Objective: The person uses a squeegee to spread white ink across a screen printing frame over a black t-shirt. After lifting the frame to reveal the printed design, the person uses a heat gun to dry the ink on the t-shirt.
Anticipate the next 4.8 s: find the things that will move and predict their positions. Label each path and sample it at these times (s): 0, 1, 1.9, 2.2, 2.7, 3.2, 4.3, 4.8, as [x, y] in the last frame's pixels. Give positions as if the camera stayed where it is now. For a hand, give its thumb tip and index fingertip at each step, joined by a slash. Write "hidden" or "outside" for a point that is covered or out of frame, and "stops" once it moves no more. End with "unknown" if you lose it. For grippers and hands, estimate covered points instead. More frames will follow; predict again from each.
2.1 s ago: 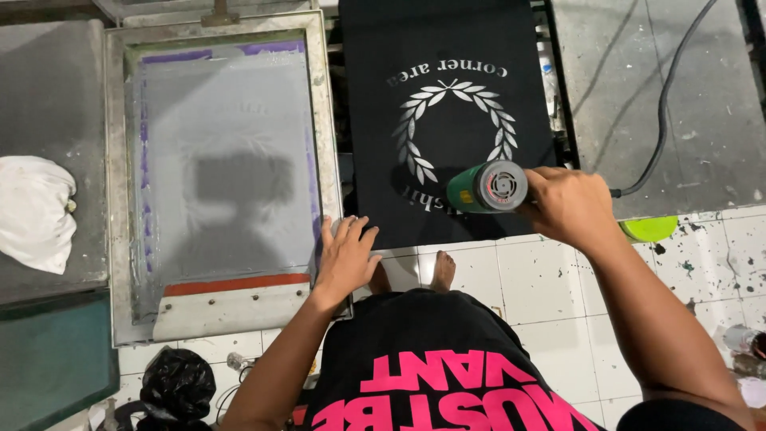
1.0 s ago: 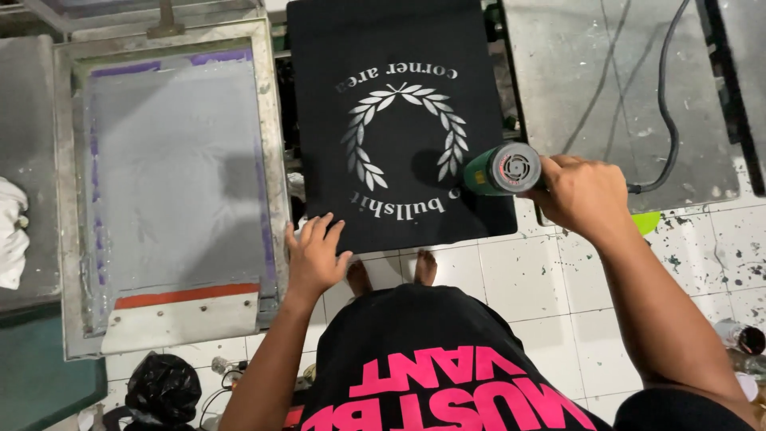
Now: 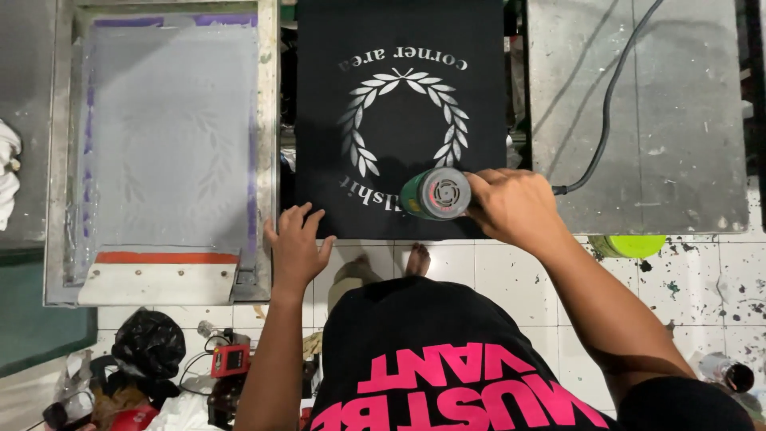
green heat gun: [438, 194] [449, 190] [372, 132] [370, 160] [493, 146] [532, 163] [529, 88] [474, 51]
left hand: [332, 237]/[321, 213] [321, 258]/[316, 230] [315, 270]/[306, 250] [313, 272]/[305, 257] [308, 273]/[301, 257] [330, 267]/[324, 247] [343, 266]/[336, 249] [338, 266]/[330, 251]
right hand: [471, 214]/[468, 182] [464, 222]/[482, 201] [399, 163]/[407, 135] [393, 187]/[405, 160] [500, 183]/[536, 157] [538, 199]/[577, 176] [535, 122]/[581, 106] [484, 93]/[517, 63]

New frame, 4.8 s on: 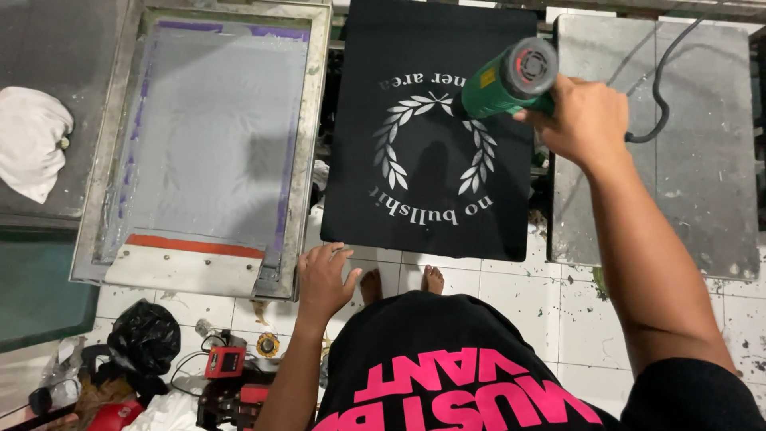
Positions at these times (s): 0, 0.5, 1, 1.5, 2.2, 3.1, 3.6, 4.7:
green heat gun: [512, 79] [433, 80] [448, 56] [560, 51] [551, 41] [436, 25] [442, 41] [568, 133]
right hand: [518, 117]/[552, 94] [448, 110]/[478, 90] [456, 94]/[489, 74] [553, 89]/[597, 81] [547, 77]/[583, 69] [442, 61]/[475, 44] [450, 79]/[482, 58] [566, 165]/[612, 164]

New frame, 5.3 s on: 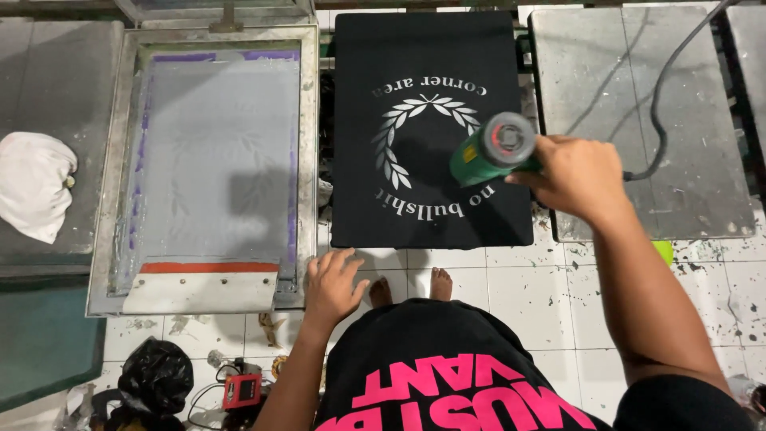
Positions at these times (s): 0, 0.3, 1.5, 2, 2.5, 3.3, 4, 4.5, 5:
green heat gun: [496, 150] [445, 158] [566, 160] [525, 177] [502, 170] [557, 102] [536, 60] [544, 39] [526, 28]
left hand: [365, 280]/[360, 264] [365, 280]/[359, 264] [363, 275]/[359, 257] [365, 273]/[360, 256] [360, 273]/[354, 257] [367, 270]/[360, 252] [371, 264]/[362, 235] [370, 246]/[360, 213] [369, 246]/[358, 214]
right hand: [511, 179]/[542, 160] [469, 185]/[487, 165] [576, 196]/[619, 172] [539, 209]/[575, 185] [527, 201]/[549, 172] [560, 135]/[601, 116] [541, 92]/[578, 74] [547, 71]/[585, 58] [528, 62]/[561, 47]

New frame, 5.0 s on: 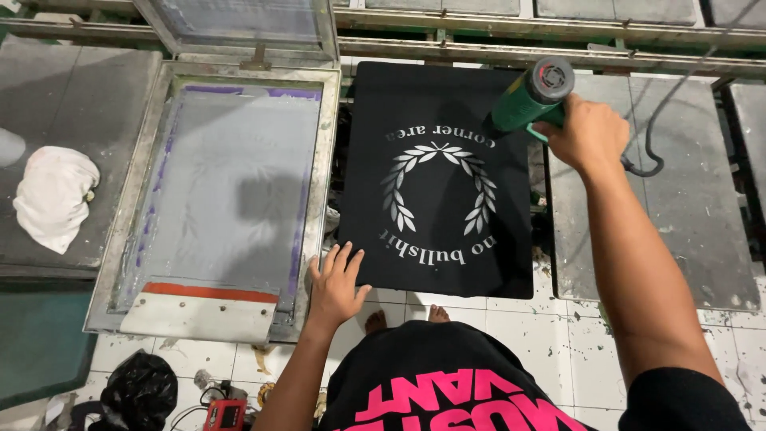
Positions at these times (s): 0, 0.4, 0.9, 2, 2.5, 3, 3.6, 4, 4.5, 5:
green heat gun: [535, 95] [470, 103] [426, 116] [436, 148] [449, 141] [466, 149] [645, 174] [681, 202] [684, 169] [668, 117]
left hand: [368, 285]/[361, 253] [363, 289]/[357, 256] [358, 293]/[353, 261] [363, 299]/[359, 266] [364, 297]/[361, 264] [357, 300]/[350, 270] [360, 300]/[359, 269] [379, 293]/[379, 259] [409, 279]/[407, 248] [460, 253]/[452, 224]
right hand: [536, 126]/[567, 115] [476, 137]/[498, 120] [443, 145]/[457, 125] [467, 170]/[474, 158] [483, 155]/[487, 135] [504, 160]/[504, 141] [695, 201]/[699, 197] [718, 228]/[724, 231] [722, 201]/[730, 196] [706, 137]/[699, 132]

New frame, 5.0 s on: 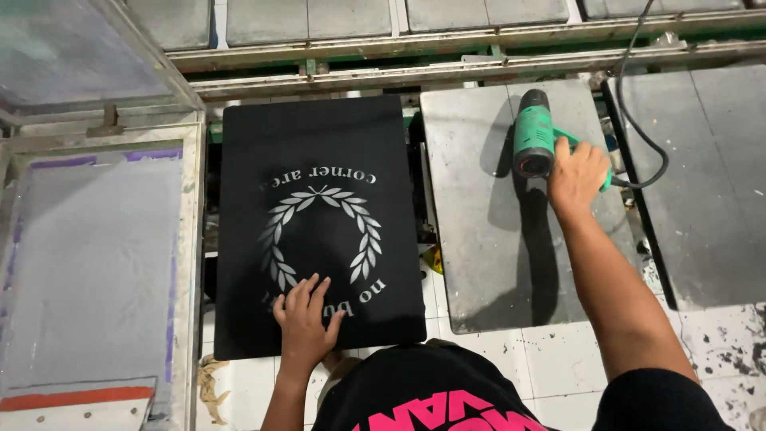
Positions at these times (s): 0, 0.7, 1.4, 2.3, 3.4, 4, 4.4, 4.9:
green heat gun: [535, 135] [546, 131] [548, 67] [459, 33] [442, 37] [414, 41] stops
left hand: [340, 312]/[327, 283] [361, 305]/[348, 276] [365, 304]/[352, 275] [359, 303]/[341, 279] [351, 319]/[333, 296] [350, 317]/[330, 295] [348, 320]/[329, 298] [341, 326]/[323, 304]
right hand: [571, 153]/[565, 149] [578, 142]/[572, 142] [580, 87]/[572, 67] [482, 51]/[488, 40] [465, 57]/[469, 36] [437, 60]/[441, 40] [439, 60]/[444, 39] [446, 60]/[449, 24]

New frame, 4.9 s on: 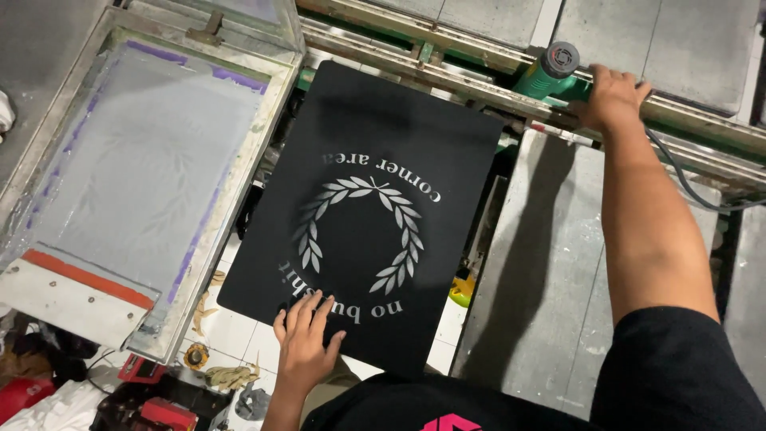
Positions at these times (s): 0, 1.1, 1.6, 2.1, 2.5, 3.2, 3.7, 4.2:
green heat gun: [551, 72] [525, 115] [525, 115] hidden hidden hidden hidden hidden
left hand: [341, 331]/[333, 301] [255, 334]/[257, 296] [237, 341]/[245, 303] [254, 341]/[248, 290] [262, 348]/[259, 297] [257, 358]/[266, 314] [256, 360]/[268, 311] [256, 366]/[266, 313]
right hand: [570, 106]/[593, 68] [393, 347]/[418, 331] [381, 371]/[412, 359] [367, 359]/[411, 341] [352, 363]/[398, 341] [331, 366]/[371, 342] [335, 364]/[379, 334] [331, 367]/[379, 331]

